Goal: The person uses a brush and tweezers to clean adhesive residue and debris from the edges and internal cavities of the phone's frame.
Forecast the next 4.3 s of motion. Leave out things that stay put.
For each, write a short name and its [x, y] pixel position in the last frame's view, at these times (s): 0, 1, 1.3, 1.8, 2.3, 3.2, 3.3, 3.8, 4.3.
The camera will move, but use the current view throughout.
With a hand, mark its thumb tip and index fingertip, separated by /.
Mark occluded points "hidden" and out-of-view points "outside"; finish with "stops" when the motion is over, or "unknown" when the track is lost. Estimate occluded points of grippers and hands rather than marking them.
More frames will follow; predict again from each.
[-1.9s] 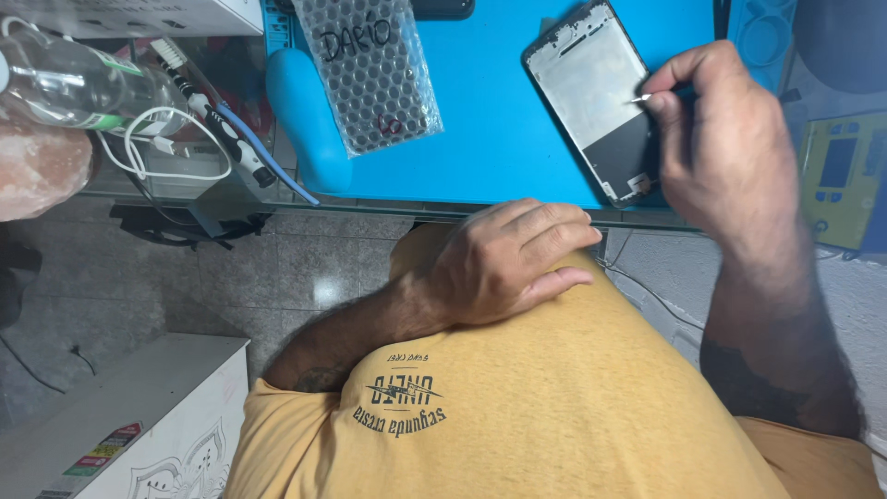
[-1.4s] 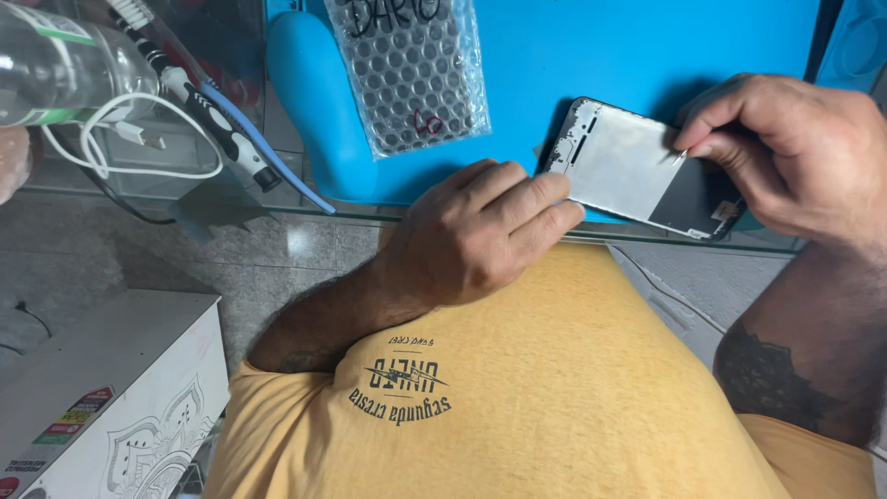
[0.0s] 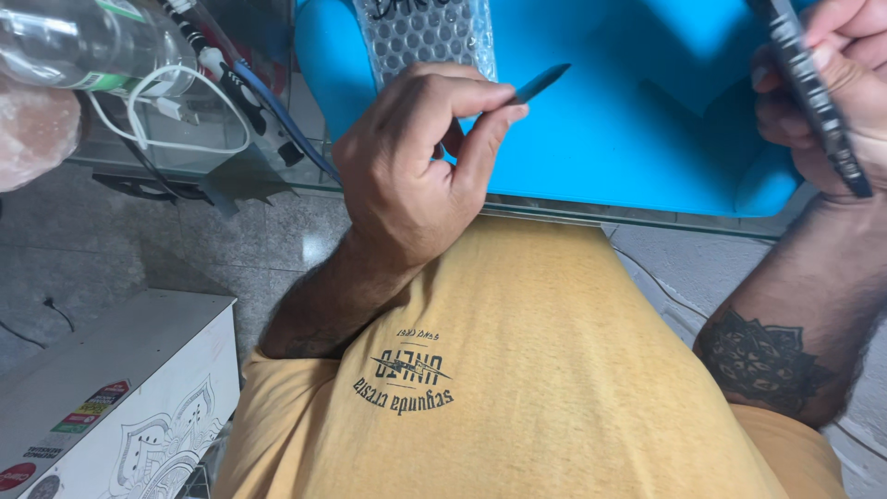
phone frame with silver and black interior: [811, 86] [658, 129] [662, 126] [640, 129] [629, 114] [624, 96] [624, 98] [623, 104] [610, 102]
small metal scraping tool: hidden [696, 100] [706, 96] [687, 103] [705, 61] [641, 70] [657, 73] [632, 66] [628, 68]
thin dark rectangular film piece: [538, 86] [438, 53] [411, 44] stops
left hand: [524, 109]/[508, 105] [562, 189]/[556, 172] [557, 194]/[554, 184] [553, 174]/[553, 172] [586, 191]/[562, 126] [588, 147]/[579, 80] [591, 150]/[581, 83] [600, 151]/[587, 83] [588, 136]/[584, 81]
right hand: [810, 44]/[793, 50] [699, 78]/[704, 87] [712, 77]/[719, 82] [699, 80]/[702, 93] [727, 53]/[724, 53] [657, 61]/[657, 70] [676, 70]/[676, 73] [655, 62]/[656, 70] [651, 66]/[651, 72]

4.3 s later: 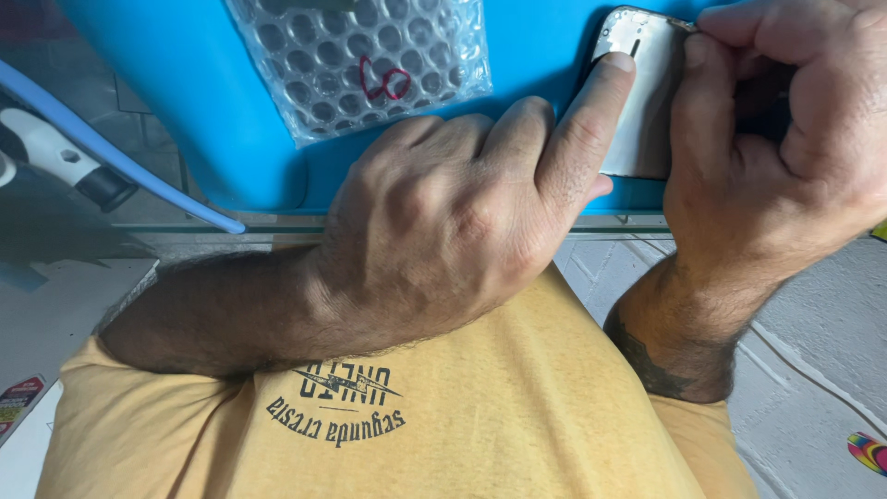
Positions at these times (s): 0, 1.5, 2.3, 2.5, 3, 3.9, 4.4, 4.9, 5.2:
phone frame with silver and black interior: [665, 100] [656, 110] [651, 110] [653, 110] [660, 109] [647, 104] [647, 100] stops
small metal scraping tool: [685, 26] [675, 35] [671, 29] [673, 27] [680, 29] [667, 25] [663, 25] [665, 19] [661, 17]
left hand: [619, 150]/[625, 61] [569, 130]/[618, 66] [573, 131]/[621, 59] [575, 129]/[621, 60] [604, 145]/[627, 59] [588, 134]/[619, 55] [570, 132]/[620, 54] [592, 131]/[620, 56] [613, 152]/[624, 57]
right hand: [723, 25]/[725, 40] [711, 31]/[715, 49] [718, 30]/[707, 45] [714, 35]/[713, 46] [729, 24]/[721, 53] [705, 24]/[707, 44] [701, 17]/[701, 39] stops

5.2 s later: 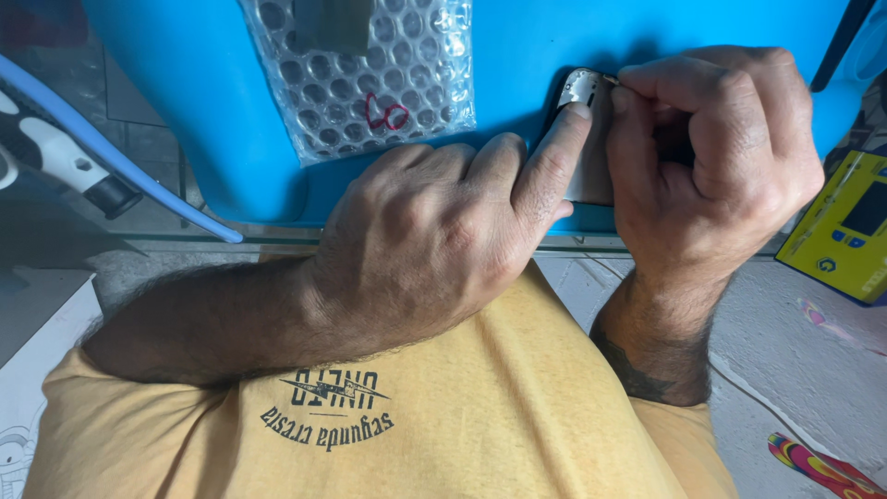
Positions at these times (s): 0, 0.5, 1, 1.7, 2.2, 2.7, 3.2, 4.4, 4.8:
phone frame with silver and black interior: [603, 143] [644, 149] [728, 184] [728, 184] [728, 184] [640, 126] [621, 88] [652, 100] [647, 101]
small metal scraping tool: [611, 79] [661, 78] hidden hidden hidden [634, 60] [633, 59] [661, 57] [641, 59]
left hand: [574, 185]/[583, 110] [596, 207]/[577, 137] [575, 57]/[614, 31] [544, 153]/[554, 165] [538, 270]/[538, 296] [587, 167]/[617, 143] [591, 164]/[596, 127] [585, 162]/[611, 119] [591, 165]/[615, 125]
right hand: [646, 80]/[641, 95] [691, 80]/[692, 94] outside [725, 43]/[738, 48] [737, 51]/[741, 59] [663, 60]/[663, 75] [651, 59]/[669, 83] [683, 57]/[697, 81] [672, 51]/[673, 73]

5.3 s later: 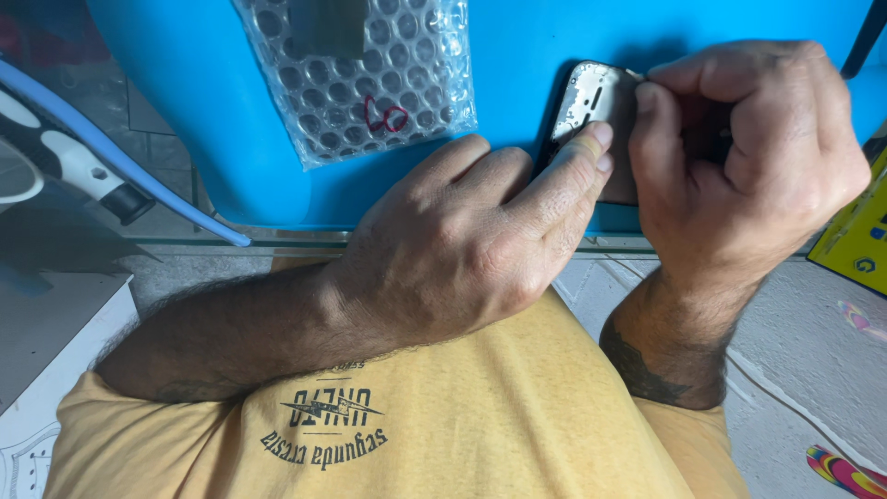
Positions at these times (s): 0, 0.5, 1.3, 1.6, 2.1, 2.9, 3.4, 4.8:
phone frame with silver and black interior: [622, 136] [611, 124] [612, 123] [609, 123] [609, 121] [634, 138] [615, 128] [614, 124]
right hand: [665, 80]/[671, 102] [657, 86]/[671, 112] [660, 81]/[673, 111] [657, 78]/[670, 108] [650, 75]/[668, 108] [682, 66]/[678, 84] [667, 61]/[655, 79] [672, 73]/[657, 88]

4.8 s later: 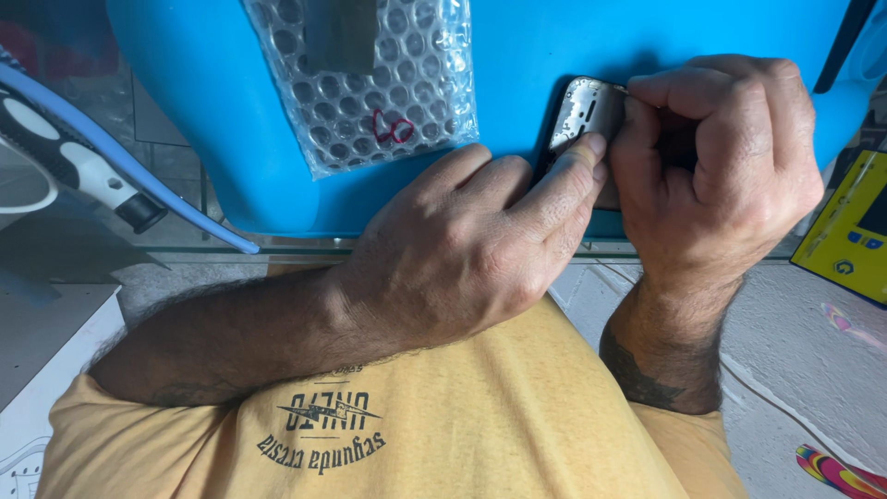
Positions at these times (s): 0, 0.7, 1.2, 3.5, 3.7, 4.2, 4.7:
phone frame with silver and black interior: [607, 133] [607, 132] [605, 131] [586, 47] [586, 47] [586, 47] [630, 187]
small metal scraping tool: [621, 89] [611, 89] [607, 86] hidden hidden [797, 166] [641, 159]
left hand: [584, 202]/[596, 171] [581, 204]/[599, 170] [581, 201]/[599, 170] [505, 43]/[447, 80] [505, 170]/[515, 176] [602, 470]/[651, 384] [604, 275]/[623, 215]
right hand: [661, 85]/[647, 100] [651, 77]/[639, 96] [646, 75]/[634, 95] outside/[677, 57] outside/[690, 22] [823, 184]/[811, 164] [677, 152]/[677, 161]

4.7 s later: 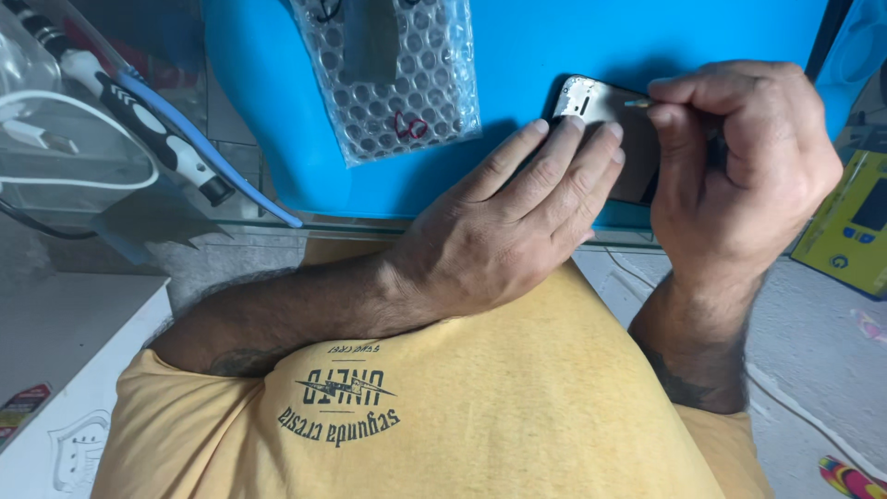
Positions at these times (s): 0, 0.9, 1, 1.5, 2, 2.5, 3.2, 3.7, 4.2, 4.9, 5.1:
phone frame with silver and black interior: [635, 144] [596, 127] [594, 125] [584, 119] stops
small metal scraping tool: [638, 103] [594, 84] [592, 83] [583, 81] [588, 82] [589, 81] [583, 79] [584, 79] [574, 81] [586, 82] [585, 81]
left hand: [606, 225]/[623, 162] [578, 211]/[599, 169] [579, 208]/[594, 164] [576, 202]/[589, 168] [576, 201]/[586, 165] [572, 195]/[581, 157] [569, 189]/[576, 159] [572, 189]/[579, 148] [573, 189]/[582, 155] stops
right hand: [671, 90]/[674, 104] [617, 73]/[623, 88] [619, 70]/[622, 93] [621, 71]/[608, 94] [621, 72]/[612, 91] [619, 68]/[614, 86] [610, 65]/[609, 80] [612, 58]/[606, 80] [602, 64]/[598, 82] [615, 66]/[608, 86] [608, 64]/[613, 84]

